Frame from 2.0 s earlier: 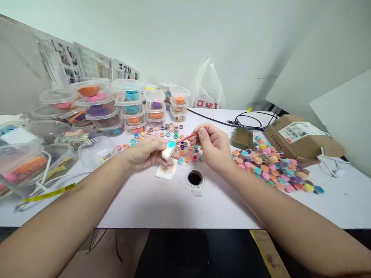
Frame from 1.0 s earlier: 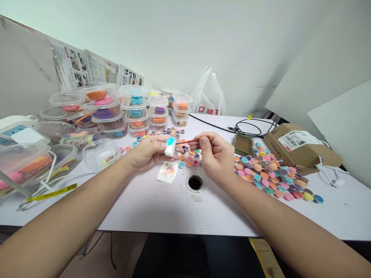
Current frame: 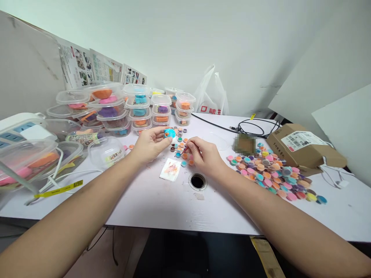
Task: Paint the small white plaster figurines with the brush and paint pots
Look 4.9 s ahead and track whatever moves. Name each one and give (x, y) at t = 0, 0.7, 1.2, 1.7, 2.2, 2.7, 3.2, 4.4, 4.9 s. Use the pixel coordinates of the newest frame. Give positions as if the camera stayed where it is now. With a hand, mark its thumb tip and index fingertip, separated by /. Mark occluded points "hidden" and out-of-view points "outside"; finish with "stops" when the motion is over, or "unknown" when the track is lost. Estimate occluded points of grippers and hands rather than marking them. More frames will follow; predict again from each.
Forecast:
thin red paintbrush: (187, 145) (188, 142) (191, 138) (189, 145) (189, 145) (189, 138) (184, 144) (188, 141) (188, 139)
left hand: (177, 138)/(176, 130) (176, 135)/(177, 131) (179, 138)/(183, 138) stops
right hand: (188, 143)/(187, 149) (192, 140)/(188, 145) (201, 148)/(191, 139) (200, 152)/(188, 146) (198, 152)/(187, 148) (199, 151)/(187, 143) (196, 155)/(183, 150) (201, 153)/(190, 146) (201, 150)/(189, 143)

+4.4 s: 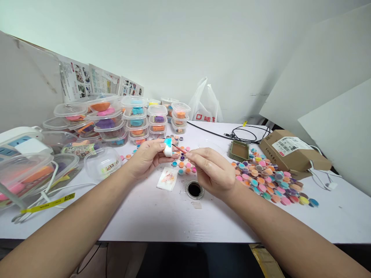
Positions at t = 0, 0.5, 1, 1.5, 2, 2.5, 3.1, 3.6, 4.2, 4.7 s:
thin red paintbrush: (183, 151) (183, 149) (190, 148) (178, 154) (189, 145) stops
left hand: (170, 146)/(177, 145) (171, 149)/(177, 147) (168, 143)/(172, 143) (168, 142)/(170, 143) (170, 146)/(171, 143) (177, 158)/(176, 142) (181, 163)/(179, 144) stops
right hand: (196, 162)/(185, 156) (196, 159)/(184, 153) (197, 151)/(190, 150) (181, 157)/(180, 165) (197, 146)/(191, 146) (197, 149)/(192, 145) (198, 140)/(193, 145) (198, 140)/(194, 146) (201, 141)/(195, 145) (201, 142)/(195, 145)

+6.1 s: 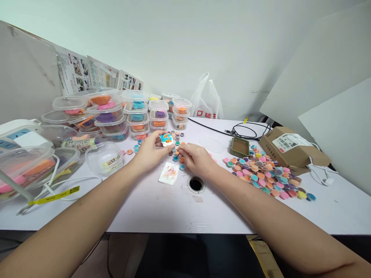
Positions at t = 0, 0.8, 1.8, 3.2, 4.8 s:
white plaster figurine painted blue and orange: (166, 139) (167, 142) (173, 140) (172, 138) (175, 140)
thin red paintbrush: (179, 149) (177, 154) (190, 138) (186, 141) (195, 137)
left hand: (177, 146)/(170, 136) (177, 144)/(172, 141) (181, 151)/(177, 134) (180, 147)/(175, 132) (180, 151)/(179, 133)
right hand: (183, 153)/(180, 158) (179, 154)/(180, 161) (200, 146)/(191, 141) (198, 152)/(186, 145) (206, 131)/(199, 135)

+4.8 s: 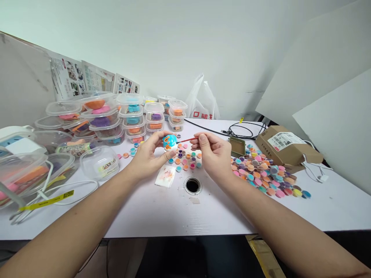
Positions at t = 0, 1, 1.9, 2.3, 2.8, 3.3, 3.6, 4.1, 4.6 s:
white plaster figurine painted blue and orange: (170, 142) hidden (171, 143) (170, 142) (171, 144) (171, 144) (171, 144) (171, 145) (169, 169)
thin red paintbrush: (190, 139) (174, 153) (185, 145) (183, 145) (179, 146) (180, 147) (181, 148) (187, 144) (200, 139)
right hand: (200, 133)/(194, 137) (178, 155)/(174, 162) (192, 151)/(180, 146) (191, 153)/(180, 146) (191, 153)/(178, 149) (190, 152)/(179, 149) (191, 152)/(180, 149) (198, 145)/(188, 145) (213, 139)/(204, 138)

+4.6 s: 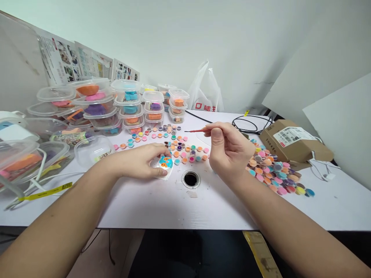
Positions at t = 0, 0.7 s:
left hand: (166, 173)/(170, 157) (191, 267)/(200, 240)

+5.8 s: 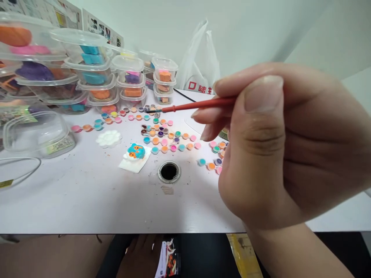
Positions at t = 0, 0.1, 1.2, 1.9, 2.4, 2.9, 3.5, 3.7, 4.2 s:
thin red paintbrush: hidden hidden (175, 115) (173, 121) (161, 130) (163, 128) (179, 110) (174, 119) (149, 125)
small blue paint pot: hidden hidden hidden hidden hidden hidden (109, 99) (103, 92) (104, 101)
smartphone with lit screen: (168, 259) (168, 258) (148, 258) stops

